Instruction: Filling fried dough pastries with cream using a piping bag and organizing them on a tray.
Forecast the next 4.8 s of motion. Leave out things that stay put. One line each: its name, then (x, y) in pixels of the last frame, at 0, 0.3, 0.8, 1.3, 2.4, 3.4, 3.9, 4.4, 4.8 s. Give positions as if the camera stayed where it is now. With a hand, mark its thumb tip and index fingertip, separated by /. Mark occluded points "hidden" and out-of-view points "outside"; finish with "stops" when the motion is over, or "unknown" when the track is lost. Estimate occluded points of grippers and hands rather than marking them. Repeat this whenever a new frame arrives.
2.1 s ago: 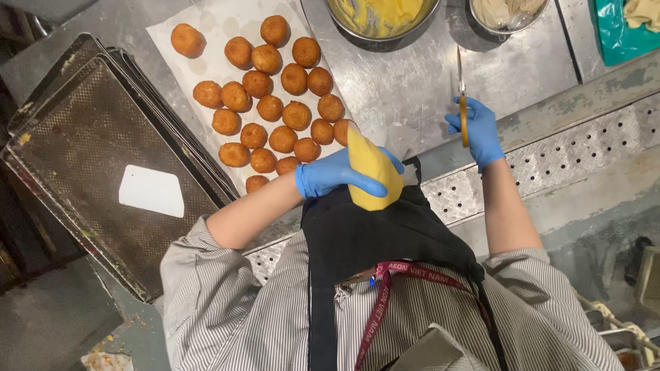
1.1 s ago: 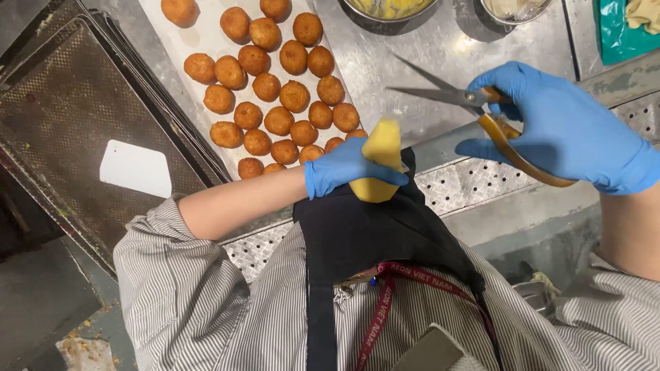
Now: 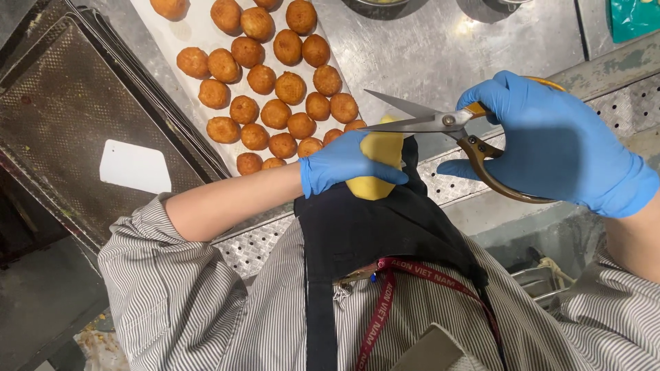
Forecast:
gold-handled scissors: (452, 122) (447, 117) (448, 121) (449, 125) (460, 119) (447, 86) (560, 30) (548, 52) (488, 65)
piping bag of yellow cream: (376, 163) (377, 163) (376, 162) (376, 163) (378, 163) (391, 173) (393, 179) (356, 147) (322, 136)
left hand: (398, 179)/(400, 159) (399, 179)/(397, 162) (398, 178)/(397, 158) (396, 180)/(385, 161) (395, 185)/(382, 173) (404, 201)/(402, 183) (405, 207)/(406, 191) (355, 169)/(377, 137) (322, 157)/(345, 118)
right hand: (461, 152)/(466, 107) (464, 145)/(461, 105) (464, 159)/(458, 117) (463, 156)/(460, 137) (475, 149)/(470, 132) (436, 122)/(428, 97) (524, 30)/(509, 9) (525, 47)/(539, 59) (469, 75)/(469, 59)

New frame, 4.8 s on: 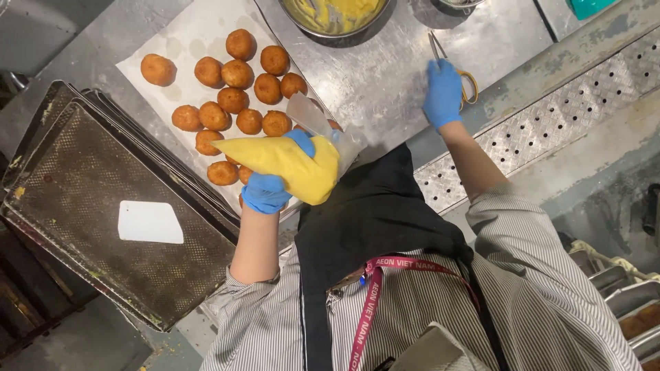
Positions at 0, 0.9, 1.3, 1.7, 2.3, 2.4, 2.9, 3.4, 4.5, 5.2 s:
gold-handled scissors: (445, 70) (427, 88) stops
piping bag of yellow cream: (292, 164) (324, 106) (316, 86) (286, 105) (344, 90) (354, 103) (442, 95) (453, 103) (465, 147) (419, 163)
fried dough ball: (209, 71) (209, 71) (209, 71) (209, 71) (209, 71) (209, 71) (216, 69) (293, 118) (313, 156) (321, 146)
left hand: (295, 182)/(310, 144) (319, 131)/(329, 91) (288, 85)/(295, 46) (316, 121)/(275, 82) (374, 99)/(357, 43) (281, 28)/outside (237, 80)/(207, 55) (295, 134)/(282, 98) (343, 160)/(314, 133) (348, 153)/(335, 148)
right hand: (434, 80)/(430, 67) (392, 64)/(364, 59) (391, 36)/(381, 86) (288, 108)/(275, 82) (375, 65)/(360, 93) (403, 60)/(383, 92) (503, 71)/(493, 62) (555, 50)/(532, 88) (563, 118)/(556, 156) (584, 171)/(485, 208)

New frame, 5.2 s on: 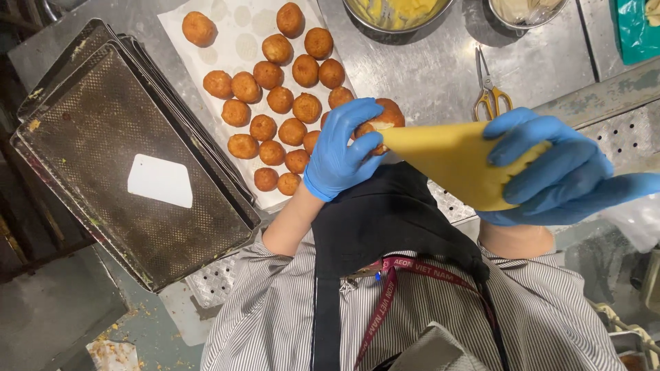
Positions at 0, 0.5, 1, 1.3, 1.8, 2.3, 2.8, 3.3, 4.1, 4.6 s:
piping bag of yellow cream: (469, 160) (451, 155) (463, 153) (469, 145) (509, 117) (504, 133) (515, 135) (514, 142) (477, 161) (446, 161)
fried dough ball: (379, 124) (378, 119) (362, 116) (354, 112) (246, 31) (225, 34) stops
fried dough ball: (290, 20) (290, 20) (290, 20) (290, 20) (290, 20) (321, 27) (316, 103) (336, 136) (367, 138) (368, 141)
left hand: (387, 142)/(379, 134) (379, 135)/(366, 126) (377, 132)/(352, 119) (373, 130)/(343, 111) (241, 25)/(244, 27) (333, 50)/(323, 10) (346, 103)/(310, 42) (371, 133)/(347, 81) (373, 136)/(368, 130) (370, 129)/(369, 119)
right hand: (649, 190)/(530, 214) (627, 179)/(518, 201) (657, 178)/(526, 192) (472, 189)/(536, 195) (559, 89)/(570, 91) (602, 115)/(565, 152) (630, 124)/(617, 132) (576, 146)/(608, 176) outside/(555, 213) (635, 199)/(513, 216)

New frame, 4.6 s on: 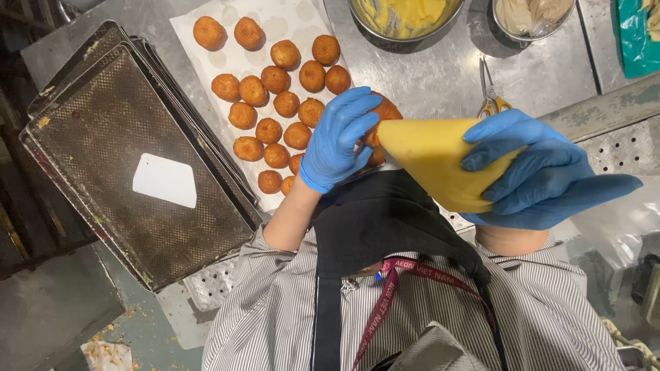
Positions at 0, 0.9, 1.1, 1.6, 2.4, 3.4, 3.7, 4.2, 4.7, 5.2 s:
piping bag of yellow cream: (449, 159) (514, 112) (524, 133) (539, 142) (507, 124) (462, 146) (450, 143) (469, 144) (501, 97) (520, 120)
fried dough ball: (379, 126) (278, 13) (279, 2) outside stops
fried dough ball: (286, 55) (286, 55) (286, 55) (286, 55) (323, 56) (382, 118) (378, 112) (370, 113) (346, 81) (308, 28)
left hand: (374, 129)/(374, 117) (296, 24)/(272, 1) (289, 6)/outside (285, 18)/outside (335, 79)/(325, 43) (383, 132)/(377, 131) (377, 126)/(374, 125) (369, 125)/(362, 121) (356, 102)/(331, 61) (304, 36)/(303, 12)
right hand: (630, 195)/(513, 213) (618, 81)/(586, 101) (599, 106)/(593, 112) (565, 119)/(555, 126) (554, 110)/(556, 125) (648, 162)/(544, 183) (597, 165)/(626, 136) (594, 144)/(560, 197) (648, 57)/(599, 97) (611, 79)/(589, 121)

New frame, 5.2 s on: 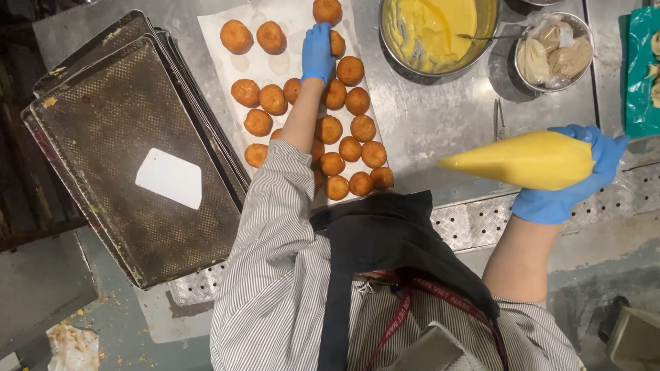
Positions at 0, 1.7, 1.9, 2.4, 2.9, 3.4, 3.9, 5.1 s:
piping bag of yellow cream: (529, 161) (543, 186) (517, 194) (483, 186) (490, 187) (575, 137) (575, 158) (559, 162)
fried dough ball: (350, 70) (426, 141) (423, 138) (427, 139) (416, 132) (324, 55) (351, 68) (344, 76)
left hand: (327, 51)/(330, 28) (410, 144)/(406, 128) (403, 142)/(406, 131) (404, 143)/(405, 136) (396, 133)/(392, 129) (324, 66)/(317, 39) (347, 67)/(350, 53) (339, 99)/(334, 80)
right hand: (618, 135)/(594, 171) (622, 215)/(636, 225) (528, 217)/(580, 226) outside/(547, 257) outside/(547, 256) (638, 114)/(622, 133) (629, 132)/(623, 157) (633, 146)/(621, 169)

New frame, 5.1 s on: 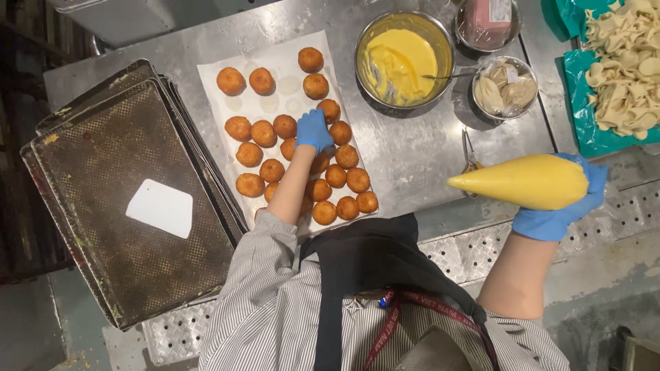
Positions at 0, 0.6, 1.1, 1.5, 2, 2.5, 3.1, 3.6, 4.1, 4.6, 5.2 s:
piping bag of yellow cream: (528, 181) (519, 181) (519, 176) (514, 172) (477, 200) (416, 175) (465, 163) (454, 164) (431, 156) (464, 140) (448, 155)
fried dough ball: hidden (353, 128) (363, 131) (375, 150) (376, 151) (367, 148) (362, 144) (369, 145) (364, 150) (341, 139) (357, 151)
left hand: (327, 133)/(322, 116) (360, 151)/(343, 108) (373, 159)/(351, 109) (375, 173)/(368, 139) (373, 169)/(375, 148) (371, 155)/(371, 145) (363, 160)/(360, 138) (372, 164)/(370, 141) (372, 155)/(368, 141) (349, 150)/(341, 130) (358, 168)/(356, 151)
right hand: (588, 164)/(581, 185) (586, 152)/(581, 175) (600, 142)/(591, 174) (599, 147)/(592, 180) (604, 234)/(584, 232) (496, 162)/(459, 162) (566, 152)/(541, 180) (537, 170)/(590, 143) (512, 140)/(471, 130) (516, 134)/(498, 119) (532, 139)/(505, 165)

